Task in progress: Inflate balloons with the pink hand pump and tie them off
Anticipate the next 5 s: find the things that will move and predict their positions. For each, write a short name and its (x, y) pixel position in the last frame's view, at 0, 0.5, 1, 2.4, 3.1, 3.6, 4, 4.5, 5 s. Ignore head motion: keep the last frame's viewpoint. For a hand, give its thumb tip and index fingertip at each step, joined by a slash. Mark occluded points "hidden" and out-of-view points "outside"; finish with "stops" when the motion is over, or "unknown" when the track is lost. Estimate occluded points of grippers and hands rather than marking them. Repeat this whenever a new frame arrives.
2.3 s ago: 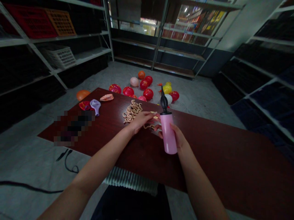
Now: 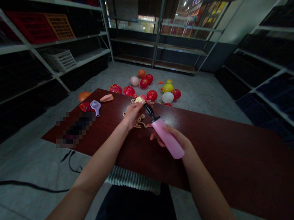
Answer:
pink hand pump with black nozzle: (162, 130) (163, 129) (162, 128) (152, 124) (159, 122) (153, 125) (150, 121) (162, 119) (162, 120)
pale yellow balloon: (139, 100) (138, 101) (138, 101) (113, 108) (102, 102) (117, 105) (110, 103) (93, 107) (102, 106)
left hand: (146, 100)/(148, 104) (145, 100)/(148, 103) (148, 102)/(151, 107) (118, 98)/(123, 98) (117, 101)/(119, 109) (132, 104)/(134, 113) (125, 100)/(128, 109) (103, 96)/(110, 106) (118, 99)/(119, 109)
right hand: (162, 126)/(149, 127) (164, 124)/(149, 127) (163, 124)/(150, 127) (153, 131)/(156, 123) (161, 127)/(165, 122) (154, 130)/(158, 126) (150, 125)/(157, 121) (163, 121)/(168, 116) (163, 125)/(167, 119)

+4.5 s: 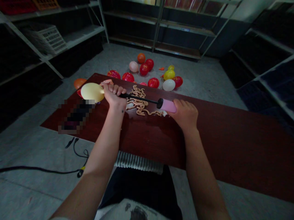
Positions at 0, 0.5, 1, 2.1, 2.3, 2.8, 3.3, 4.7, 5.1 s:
pink hand pump with black nozzle: (167, 106) (166, 107) (157, 109) (167, 108) (160, 110) (155, 108) (163, 107) (154, 107) (167, 106)
pale yellow balloon: (92, 92) (103, 91) (114, 93) (97, 90) (108, 90) (111, 88) (95, 92) (107, 89) (91, 89)
left hand: (102, 81)/(111, 91) (119, 84)/(121, 94) (130, 87)/(135, 98) (113, 81)/(116, 92) (123, 85)/(126, 96) (130, 84)/(133, 97) (113, 82)/(114, 91) (126, 84)/(128, 95) (112, 81)/(113, 90)
right hand: (167, 108)/(172, 103) (167, 112)/(171, 106) (156, 114)/(162, 110) (166, 113)/(171, 108) (161, 115)/(166, 111) (154, 113)/(161, 109) (161, 111)/(169, 104) (155, 112)/(162, 106) (166, 109)/(173, 102)

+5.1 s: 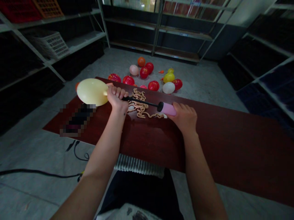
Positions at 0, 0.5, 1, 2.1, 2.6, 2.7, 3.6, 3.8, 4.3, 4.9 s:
pink hand pump with black nozzle: (167, 109) (165, 111) (157, 113) (169, 109) (158, 114) (158, 114) (167, 109) (167, 110) (162, 112) (155, 110)
pale yellow balloon: (93, 92) (95, 92) (118, 92) (91, 95) (111, 93) (115, 94) (88, 94) (86, 95) (101, 91) (107, 91)
left hand: (113, 84)/(114, 94) (115, 85)/(118, 96) (134, 91)/(136, 101) (113, 85)/(115, 96) (130, 87)/(134, 103) (133, 88)/(136, 103) (112, 87)/(113, 95) (108, 85)/(111, 94) (120, 83)/(124, 99) (127, 87)/(130, 98)
right hand: (166, 112)/(173, 105) (165, 116)/(171, 111) (156, 118)/(163, 113) (168, 112)/(174, 106) (158, 119)/(165, 114) (158, 119)/(164, 114) (167, 113)/(174, 107) (167, 113)/(174, 107) (162, 117)/(168, 113) (155, 115)/(162, 110)

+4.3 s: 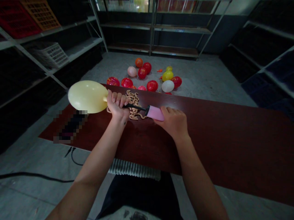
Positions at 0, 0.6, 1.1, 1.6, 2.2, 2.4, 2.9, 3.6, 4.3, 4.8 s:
pink hand pump with black nozzle: (154, 112) (147, 111) (160, 110) (159, 111) (150, 110) (149, 109) (162, 107) (154, 109) (152, 109) (165, 108)
pale yellow balloon: (88, 97) (95, 96) (80, 98) (76, 96) (101, 96) (98, 96) (77, 98) (85, 97) (93, 95) (76, 99)
left hand: (109, 86)/(114, 102) (117, 90)/(120, 101) (103, 86)/(105, 97) (101, 83)/(106, 98) (119, 86)/(126, 101) (118, 88)/(123, 99) (101, 87)/(105, 97) (102, 87)/(114, 100) (110, 84)/(120, 100) (99, 86)/(105, 99)
right hand: (156, 118)/(162, 113) (148, 116)/(155, 110) (161, 112)/(168, 105) (159, 115)/(165, 107) (151, 116)/(157, 108) (152, 113)/(157, 106) (165, 110)/(171, 104) (155, 114)/(163, 108) (152, 114)/(162, 109) (166, 111)/(174, 105)

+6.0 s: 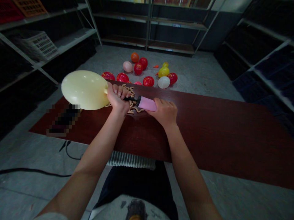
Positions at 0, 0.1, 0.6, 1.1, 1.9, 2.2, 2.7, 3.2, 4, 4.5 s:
pink hand pump with black nozzle: (146, 103) (148, 103) (159, 102) (152, 102) (142, 103) (151, 102) (158, 102) (153, 105) (144, 104) (155, 102)
pale yellow balloon: (85, 90) (80, 89) (62, 92) (65, 92) (75, 86) (64, 89) (58, 91) (67, 90) (75, 89) (57, 92)
left hand: (105, 77)/(115, 93) (101, 77)/(111, 92) (91, 79)/(97, 91) (94, 81)/(102, 93) (102, 78)/(112, 94) (92, 78)/(103, 92) (83, 79)/(96, 92) (96, 77)/(107, 94) (102, 78)/(114, 96) (83, 78)/(101, 91)
right hand: (146, 108)/(155, 103) (148, 107)/(157, 102) (160, 105)/(168, 99) (152, 106)/(160, 99) (144, 107)/(151, 101) (152, 105)/(159, 99) (159, 105)/(166, 100) (153, 109)/(160, 104) (144, 109)/(152, 103) (156, 105)/(164, 99)

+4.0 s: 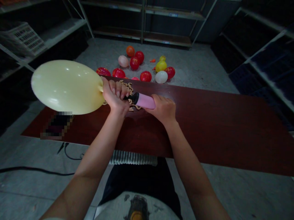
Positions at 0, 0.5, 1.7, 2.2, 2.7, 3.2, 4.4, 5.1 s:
pink hand pump with black nozzle: (144, 101) (156, 98) (145, 102) (142, 100) (156, 98) (157, 98) (151, 98) (157, 99)
pale yellow balloon: (68, 87) (48, 91) (80, 81) (50, 84) (43, 89) (49, 88) (51, 86) (44, 90)
left hand: (98, 74)/(112, 93) (76, 74)/(97, 88) (98, 72)/(116, 92) (84, 73)/(107, 91) (65, 70)/(91, 89) (66, 73)/(92, 91) (79, 70)/(100, 90) (82, 72)/(95, 91)
right hand: (144, 106)/(152, 99) (156, 101)/(164, 95) (145, 108)/(153, 103) (141, 106)/(150, 99) (157, 101)/(165, 95) (156, 102)/(163, 96) (152, 102)/(159, 94) (159, 102)/(165, 96)

